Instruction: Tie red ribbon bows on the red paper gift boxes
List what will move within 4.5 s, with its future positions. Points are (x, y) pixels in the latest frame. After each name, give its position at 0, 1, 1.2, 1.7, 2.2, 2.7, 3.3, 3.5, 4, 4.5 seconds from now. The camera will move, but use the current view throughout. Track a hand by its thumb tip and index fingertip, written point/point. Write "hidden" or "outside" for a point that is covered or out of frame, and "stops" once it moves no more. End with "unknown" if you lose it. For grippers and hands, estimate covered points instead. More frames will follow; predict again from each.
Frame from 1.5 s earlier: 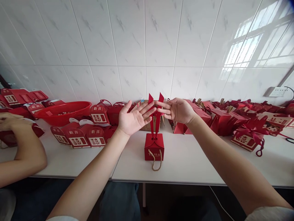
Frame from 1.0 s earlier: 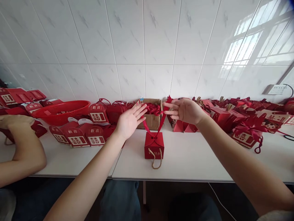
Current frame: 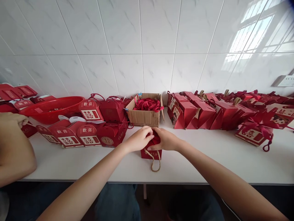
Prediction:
red gift box with gold rope handle: (152, 149) (153, 146) (153, 146) (153, 146) (156, 147) stops
red satin ribbon: (154, 139) (154, 139) (154, 140) (157, 139) (161, 140) (161, 134) stops
left hand: (153, 135)/(150, 139) (149, 134)/(147, 138) (149, 135)/(148, 139) (149, 135)/(148, 139) (152, 136)/(151, 140) (153, 135)/(157, 135) (157, 131)/(159, 130) stops
right hand: (149, 150)/(149, 134) (159, 141)/(163, 136) (160, 140)/(167, 146) (163, 141)/(167, 149) (165, 138)/(171, 145) (167, 132)/(169, 134) (175, 142)/(173, 145) (168, 150)/(173, 153) (160, 133)/(161, 138) (158, 132)/(160, 133)

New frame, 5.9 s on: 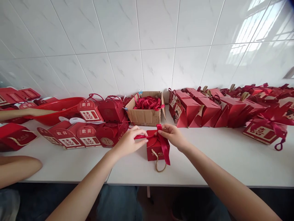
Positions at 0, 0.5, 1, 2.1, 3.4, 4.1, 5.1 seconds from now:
red satin ribbon: (160, 138) (159, 140) (159, 138) (155, 133) (150, 133) (154, 133) (153, 135)
left hand: (147, 139)/(147, 138) (147, 134)/(147, 136) (145, 135)/(145, 137) (158, 121)/(155, 123) (152, 133)/(152, 132) (154, 133)/(153, 130) (151, 133)/(154, 131)
right hand: (157, 130)/(159, 133) (158, 134)/(158, 137) (157, 133)/(156, 136) (154, 134)/(155, 142) (154, 138)/(151, 132) (157, 134)/(154, 134) (155, 136)/(153, 138)

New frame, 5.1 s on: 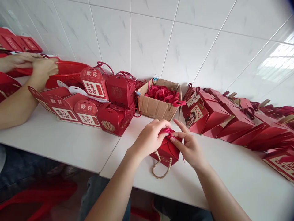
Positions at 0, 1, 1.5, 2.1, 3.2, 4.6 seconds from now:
red satin ribbon: (168, 134) (170, 138) (167, 141) (167, 140) (169, 143) (167, 145)
left hand: (165, 131)/(171, 130) (164, 133)/(166, 137) (161, 135)/(165, 137) (161, 134)/(163, 137) (164, 135)/(164, 139) (164, 136)/(162, 142)
right hand: (170, 137)/(166, 138) (169, 141)/(163, 136) (167, 149)/(162, 139) (174, 146)/(168, 141) (167, 135)/(171, 136) (168, 139)/(165, 139)

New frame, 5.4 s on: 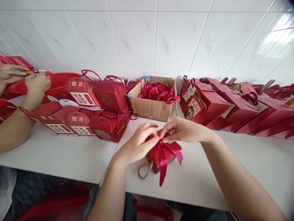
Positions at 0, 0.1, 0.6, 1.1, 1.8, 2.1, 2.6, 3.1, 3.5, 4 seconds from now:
red satin ribbon: (163, 147) (164, 148) (163, 147) (163, 147) (167, 147) (167, 147) (169, 146) (171, 143) (168, 145) (169, 148)
left hand: (157, 138)/(155, 143) (159, 141)/(156, 144) (156, 132)/(155, 142) (158, 135)/(154, 142) (162, 141)/(150, 144) (164, 135)/(152, 142) (166, 137)/(150, 140) (166, 137)/(155, 144) (163, 131)/(160, 143) (160, 129)/(159, 140)
right hand: (164, 142)/(160, 143) (164, 142)/(160, 143) (164, 142)/(160, 142) (164, 142)/(160, 142) (166, 139)/(164, 137) (167, 139)/(165, 136) (168, 137)/(170, 133) (173, 136)/(169, 132) (164, 138)/(163, 136) (160, 146)/(162, 142)

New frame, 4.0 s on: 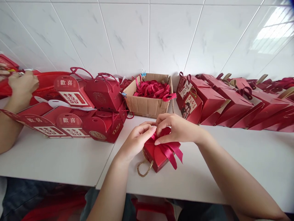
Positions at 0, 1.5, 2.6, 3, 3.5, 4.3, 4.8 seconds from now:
red satin ribbon: (165, 146) (163, 140) (163, 145) (162, 142) (161, 145) (161, 145) (160, 144)
left hand: (156, 128)/(156, 138) (160, 135)/(146, 140) (162, 140)/(146, 142) (158, 130)/(160, 139) (150, 123)/(147, 141) (154, 130)/(154, 141) (145, 120)/(149, 138)
right hand: (156, 145)/(158, 141) (168, 136)/(167, 132) (167, 133)/(173, 132) (170, 132)/(168, 130) (158, 140)/(156, 140) (158, 143)/(162, 144) (173, 131)/(162, 114)

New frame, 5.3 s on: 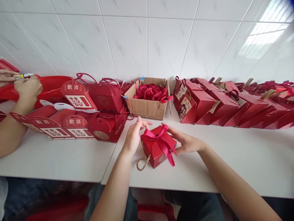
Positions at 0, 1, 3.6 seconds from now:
red gift box with gold rope handle: (158, 147) (226, 134) (226, 134)
dark red gift box with red cord handle: (107, 98) (107, 98) (165, 135)
left hand: (140, 117)/(147, 133) (139, 125)/(141, 133) (161, 130)/(161, 122)

